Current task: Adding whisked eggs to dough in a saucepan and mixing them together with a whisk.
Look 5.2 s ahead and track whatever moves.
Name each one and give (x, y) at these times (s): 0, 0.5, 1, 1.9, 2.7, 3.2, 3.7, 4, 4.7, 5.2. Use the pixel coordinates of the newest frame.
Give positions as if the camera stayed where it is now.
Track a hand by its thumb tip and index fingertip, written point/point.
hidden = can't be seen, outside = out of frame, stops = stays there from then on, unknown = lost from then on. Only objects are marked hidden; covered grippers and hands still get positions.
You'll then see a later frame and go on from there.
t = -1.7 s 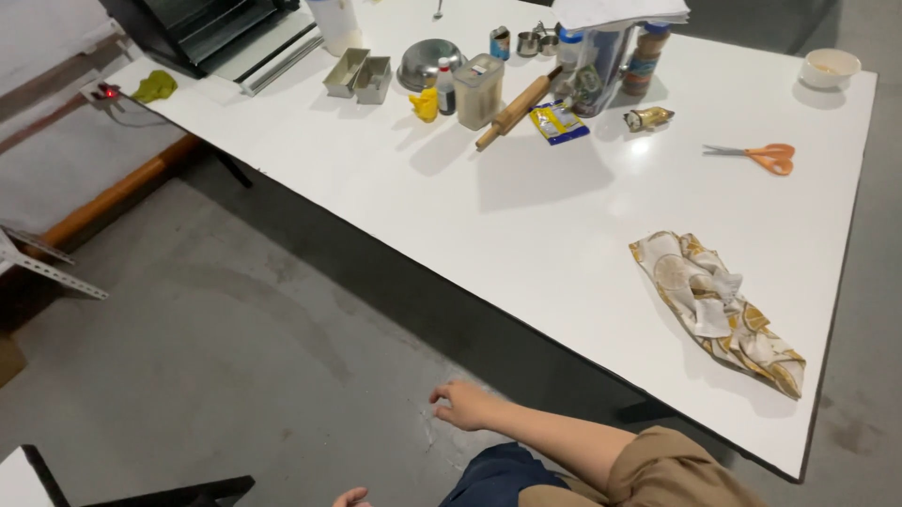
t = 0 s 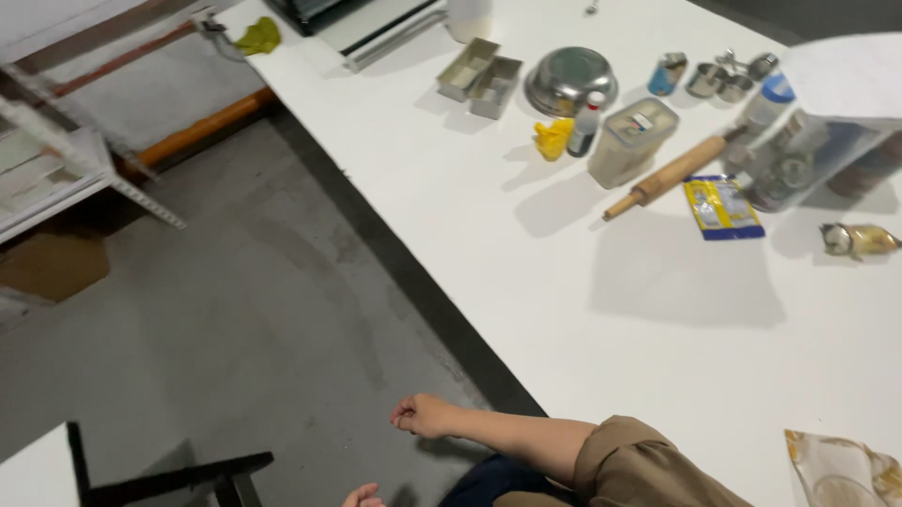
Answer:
right hand: (397, 424)/(395, 423) outside outside outside outside outside outside outside outside outside

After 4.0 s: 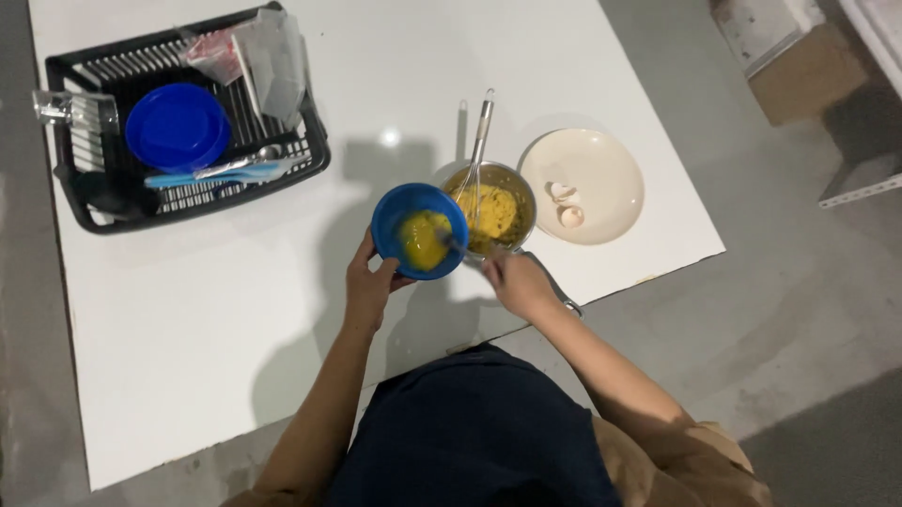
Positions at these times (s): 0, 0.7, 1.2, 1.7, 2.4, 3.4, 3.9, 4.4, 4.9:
small blue bowl: (420, 231) (454, 207) (472, 185) (478, 178) (470, 189) (446, 205) (421, 212) (418, 208) (397, 235)
metal fork: (467, 251) (492, 242) (514, 207) (522, 206) (530, 197) (549, 202) (539, 218) (533, 232) (424, 258)
left hand: (398, 260)/(376, 227) (433, 231)/(415, 190) (444, 212)/(431, 166) (451, 204)/(442, 153) (443, 214)/(433, 181) (425, 231)/(410, 198) (400, 245)/(388, 216) (396, 238)/(384, 214) (372, 266)/(362, 239)
right hand: (480, 272)/(486, 275) (523, 249)/(523, 252) (552, 226)/(552, 236) (560, 224)/(562, 235) (573, 218)/(571, 231) (591, 220)/(590, 224) (572, 244)/(567, 229) (568, 253)/(564, 242) (436, 267)/(439, 243)

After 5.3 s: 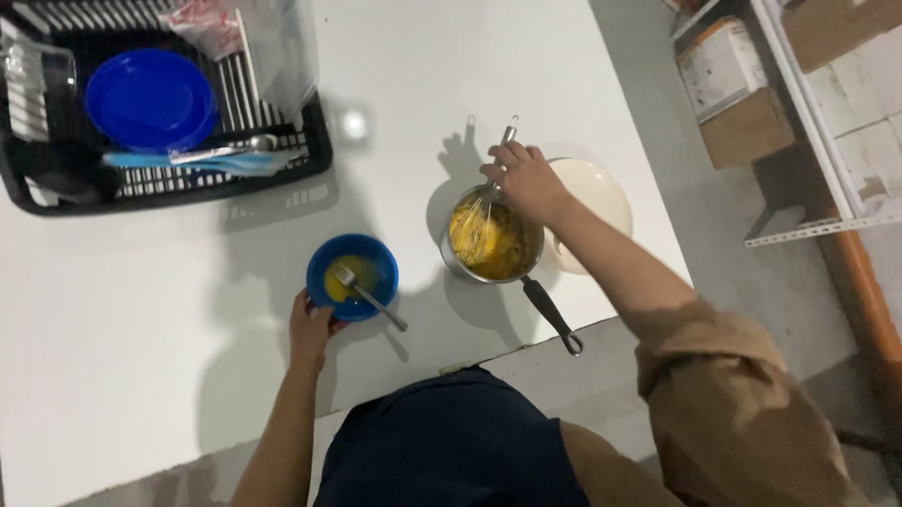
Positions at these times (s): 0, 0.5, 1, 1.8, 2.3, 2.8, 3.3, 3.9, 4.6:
metal whisk: (496, 180) (522, 241) (535, 254) (499, 281) (498, 241) (495, 264) (489, 283) (492, 247) (502, 275)
steel saucepan with gray handle: (493, 234) (493, 234) (493, 230) (484, 249) stops
left hand: (328, 306)/(308, 287) (525, 326)/(519, 326) (498, 304)/(503, 318) (458, 322)/(457, 339) (451, 318)/(447, 335) stops
right hand: (500, 196)/(487, 168) (560, 238)/(519, 233) (551, 257)/(533, 249) (515, 282)/(495, 278) (515, 267)/(499, 256) (512, 284)/(505, 280) (504, 286)/(501, 284) (506, 281)/(500, 268) (518, 285)/(504, 258)

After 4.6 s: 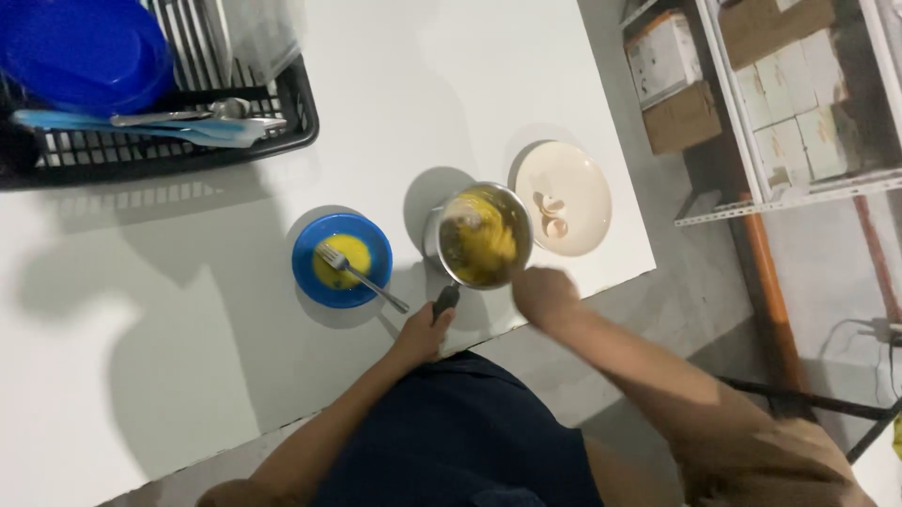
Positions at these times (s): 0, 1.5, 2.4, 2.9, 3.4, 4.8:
metal whisk: (505, 261) (510, 277) (526, 284) (513, 269) (529, 286) (544, 290)
steel saucepan with gray handle: (482, 235) (489, 245) (496, 248) (485, 241) (496, 253) (506, 261)
left hand: (450, 309)/(442, 317) (449, 324)/(435, 315) (454, 322)/(437, 314) (448, 323)/(432, 313) (452, 326)/(435, 317) (461, 331)/(447, 320)
right hand: (522, 270)/(505, 242) (515, 294)/(508, 277) (532, 297)/(531, 285) (522, 297)/(516, 282) (535, 304)/(534, 292) (551, 319)/(548, 303)

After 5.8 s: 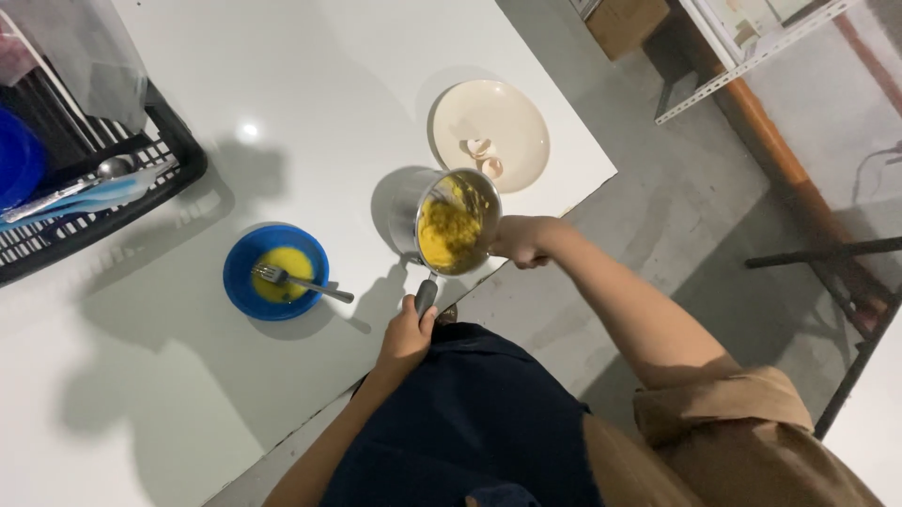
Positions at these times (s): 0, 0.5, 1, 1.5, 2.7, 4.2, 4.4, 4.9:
metal whisk: (479, 235) (478, 261) (458, 267) (458, 221) (456, 196) (453, 245) (476, 238) (458, 271)
steel saucepan with gray handle: (454, 221) (443, 226) (435, 228) (436, 227) (439, 228) (433, 231) (430, 225) (441, 228)
left hand: (433, 308)/(416, 304) (414, 311)/(402, 312) (407, 305)/(401, 314) (411, 304)/(404, 317) (414, 308)/(405, 309) (406, 325)/(394, 313) (398, 315)/(387, 305) (408, 320)/(397, 308)
right hand: (497, 252)/(493, 254) (512, 266)/(500, 256) (477, 278)/(456, 265) (483, 234)/(478, 229) (468, 210)/(461, 212) (469, 266)/(456, 244) (490, 263)/(483, 240) (469, 279)/(460, 253)

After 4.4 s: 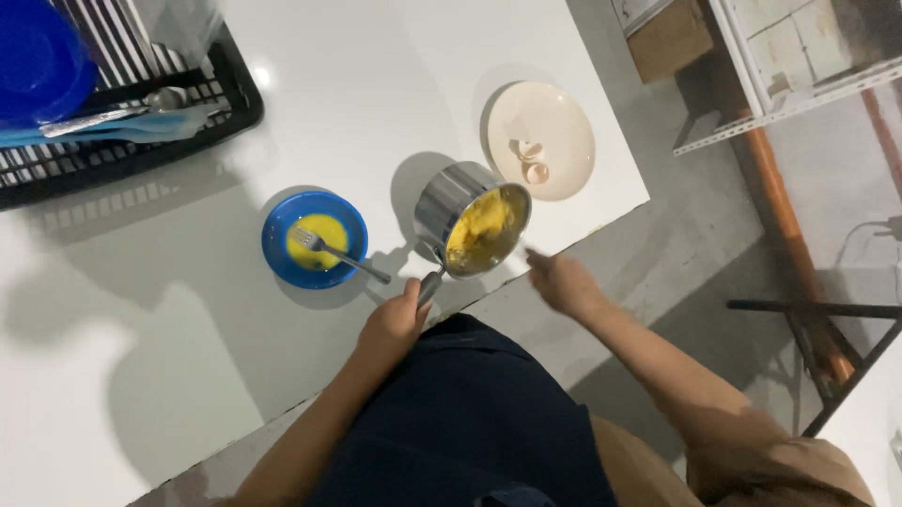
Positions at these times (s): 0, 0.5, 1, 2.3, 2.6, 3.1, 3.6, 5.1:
metal whisk: (517, 242) (496, 272) (516, 228) (506, 177) (520, 156) (494, 185) (485, 176) (500, 158)
steel saucepan with gray handle: (475, 221) (484, 226) (478, 226) (464, 202) (469, 203) (475, 209) stops
left hand: (428, 305)/(417, 292) (437, 311)/(427, 297) (434, 310)/(423, 296) (450, 287)/(434, 292) (450, 300)/(424, 294) (451, 301)/(428, 285) (451, 300)/(430, 282) (444, 293)/(424, 276)
right hand: (528, 269)/(523, 246) (507, 282)/(500, 254) (524, 252)/(519, 231) (518, 157)/(521, 155) (530, 107)/(533, 145) (477, 140)/(490, 175) (472, 126)/(491, 153) (512, 96)/(516, 131)

